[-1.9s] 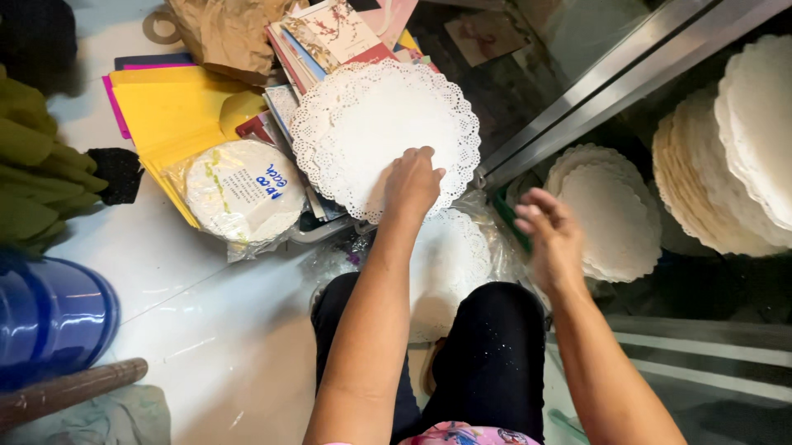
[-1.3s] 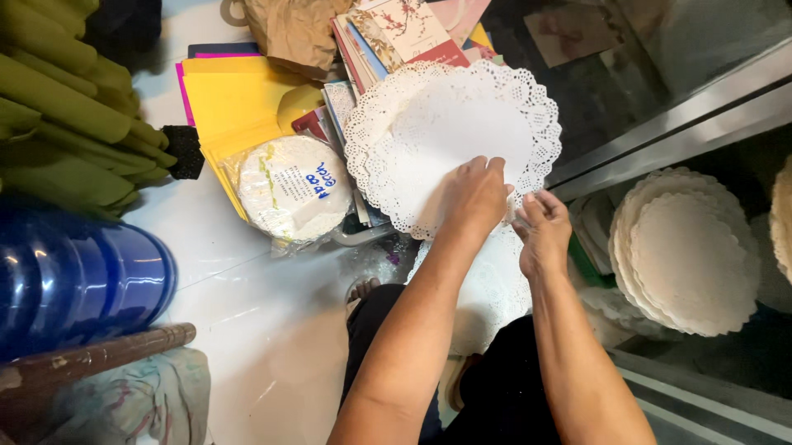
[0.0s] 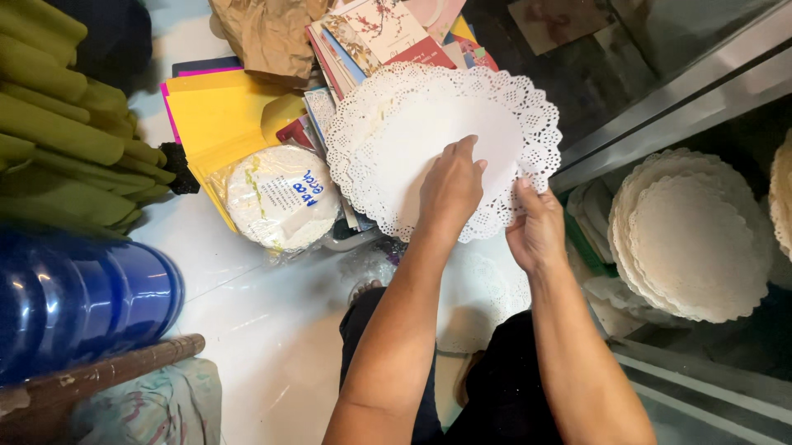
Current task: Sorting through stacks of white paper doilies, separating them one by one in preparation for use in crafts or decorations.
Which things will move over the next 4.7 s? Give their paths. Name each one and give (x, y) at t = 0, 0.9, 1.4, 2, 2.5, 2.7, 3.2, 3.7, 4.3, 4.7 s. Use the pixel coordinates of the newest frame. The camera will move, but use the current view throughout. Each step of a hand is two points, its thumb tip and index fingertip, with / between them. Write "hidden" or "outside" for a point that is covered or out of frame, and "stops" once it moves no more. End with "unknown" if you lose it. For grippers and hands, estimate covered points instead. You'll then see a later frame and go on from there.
white lace paper doily: (460, 151) (497, 157) (484, 164) (601, 195) outside outside outside outside hidden hidden
left hand: (478, 160)/(469, 141) (408, 124)/(453, 114) (370, 143)/(416, 125) (460, 132)/(537, 121) (503, 169)/(591, 153) (501, 162)/(582, 152) (425, 125)/(485, 102) (341, 119)/(356, 106) (478, 169)/(469, 157) (486, 192)/(471, 181)
right hand: (522, 176)/(520, 168) (409, 261)/(402, 199) (564, 205)/(578, 188) (758, 215)/outside outside outside outside outside (507, 203)/(525, 194) (484, 200)/(491, 196)

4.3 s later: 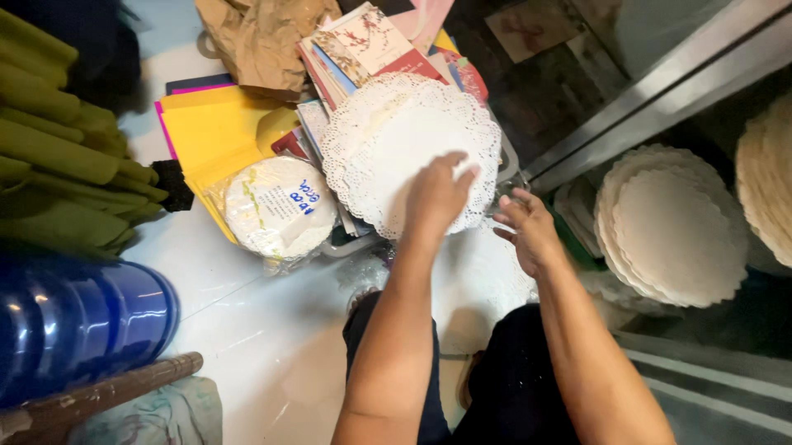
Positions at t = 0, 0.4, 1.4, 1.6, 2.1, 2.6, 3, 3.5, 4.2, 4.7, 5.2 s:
white lace paper doily: (415, 157) (421, 159) (505, 147) (508, 171) (500, 180) (502, 181) (492, 185) (497, 192) (491, 209) (493, 206) (490, 213)
left hand: (474, 166)/(464, 156) (482, 188)/(467, 179) (477, 140)/(480, 130) (480, 139)/(483, 125) (440, 140)/(438, 131) (437, 145)/(435, 137) (426, 144)/(431, 138) (429, 149)/(437, 144) (438, 154)/(447, 148) stops
right hand: (502, 198)/(518, 190) (480, 197)/(486, 193) (557, 175)/(558, 156) (539, 175)/(568, 151) (555, 174)/(555, 171) (572, 181)/(569, 181) (552, 186)/(557, 183) (544, 184)/(549, 182) (557, 183)/(558, 185) (564, 181)/(557, 184) (556, 183)/(556, 186)

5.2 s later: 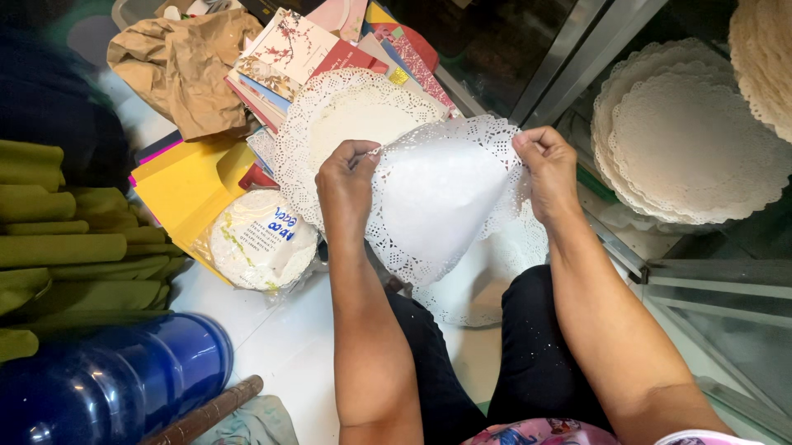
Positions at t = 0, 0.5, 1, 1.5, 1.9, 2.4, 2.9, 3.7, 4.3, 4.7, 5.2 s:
white lace paper doily: (443, 195) (443, 202) (444, 223) (452, 217) (442, 212) (442, 205) (459, 206) (451, 191) (460, 195) (456, 191) (460, 187)
left hand: (367, 155)/(375, 147) (371, 158)/(379, 148) (436, 168)/(435, 168) (426, 176)/(423, 170) (424, 169)/(426, 171) (440, 177)/(439, 173) (427, 172)/(425, 166) (414, 158)/(409, 143) (421, 163)/(411, 140) (411, 157)/(413, 151) (406, 154)/(407, 149)
right hand: (519, 135)/(520, 138) (516, 135)/(517, 119) (453, 172)/(459, 160) (491, 148)/(487, 161) (477, 157)/(473, 153) (462, 172)/(464, 172) (496, 144)/(494, 152) (499, 143)/(500, 147) (507, 139)/(507, 147) (507, 137)/(511, 147) (522, 129)/(522, 142)

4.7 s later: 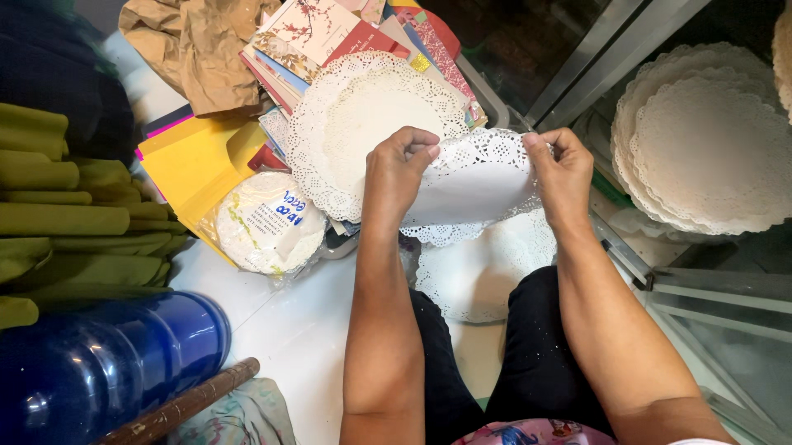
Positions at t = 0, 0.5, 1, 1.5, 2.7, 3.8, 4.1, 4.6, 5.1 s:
white lace paper doily: (473, 185) (478, 181) (476, 179) (483, 187) (445, 109) (456, 126) (460, 127) stops
left hand: (431, 147)/(433, 141) (426, 143)/(427, 139) (420, 140)/(422, 135) (443, 156)/(438, 154) (361, 119)/(360, 115) (373, 123)/(368, 119) stops
right hand: (530, 133)/(533, 143) (546, 125)/(544, 138) (544, 126)/(541, 139) (555, 123)/(553, 134) (511, 143)/(511, 149) (556, 119)/(526, 120) (545, 130)/(532, 126) (561, 126)/(543, 116) (564, 126)/(546, 115)

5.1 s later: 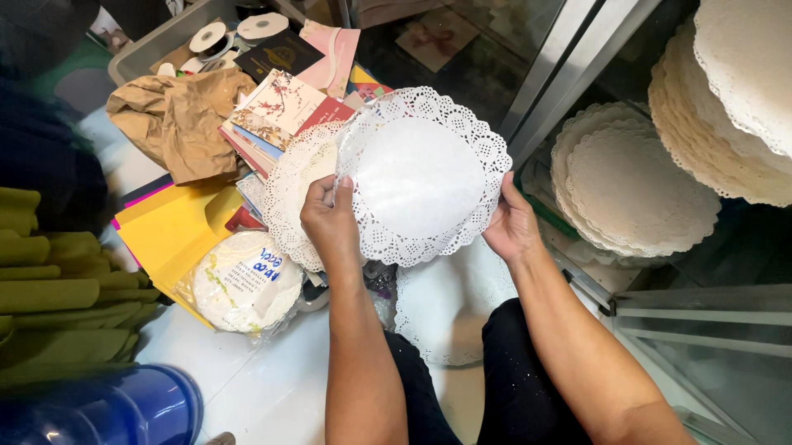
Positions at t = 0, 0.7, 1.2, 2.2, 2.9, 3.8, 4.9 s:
white lace paper doily: (421, 176) (422, 176) (421, 177) (429, 183) (427, 225) (427, 209) (448, 204)
left hand: (341, 180)/(339, 176) (342, 179)/(341, 177) (341, 181)/(342, 177) (362, 191)/(357, 181) (357, 192)/(351, 181) (353, 181)/(348, 177) (388, 179)/(382, 172)
right hand: (506, 172)/(491, 165) (511, 169)/(491, 162) (518, 164)/(486, 158) (483, 181)/(481, 172) (475, 192)/(473, 187) (495, 176)/(490, 179) (530, 185)/(527, 184)

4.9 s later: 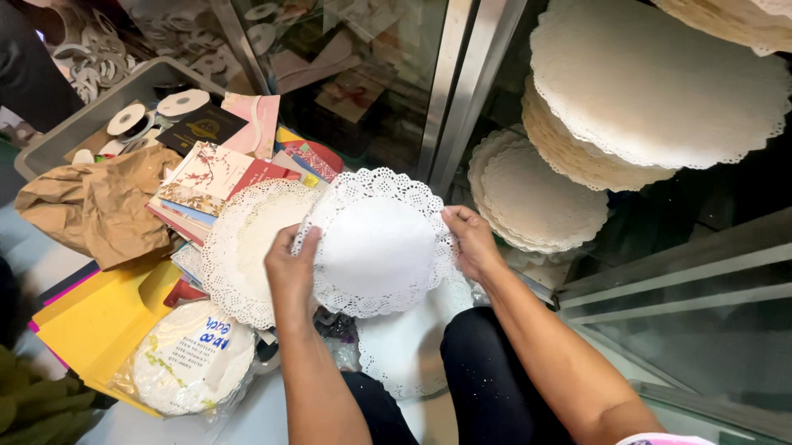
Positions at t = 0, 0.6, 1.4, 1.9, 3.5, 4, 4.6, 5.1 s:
white lace paper doily: (660, 80) (660, 80) (652, 69) (648, 84) hidden hidden (522, 201) (298, 157)
white lace paper doily: (377, 242) (378, 232) (372, 229) (376, 232) (381, 233) (387, 234) (237, 188) (117, 226)
left hand: (314, 230)/(308, 224) (316, 237)/(312, 230) (317, 233)/(318, 230) (320, 233)/(314, 226) (324, 229)/(326, 224) (326, 231)/(326, 225) (211, 263)/(180, 258) (143, 320)/(121, 339)
right hand: (449, 211)/(446, 211) (582, 147)/(607, 113) (662, 116)/(666, 119) (585, 176)/(612, 110) unknown

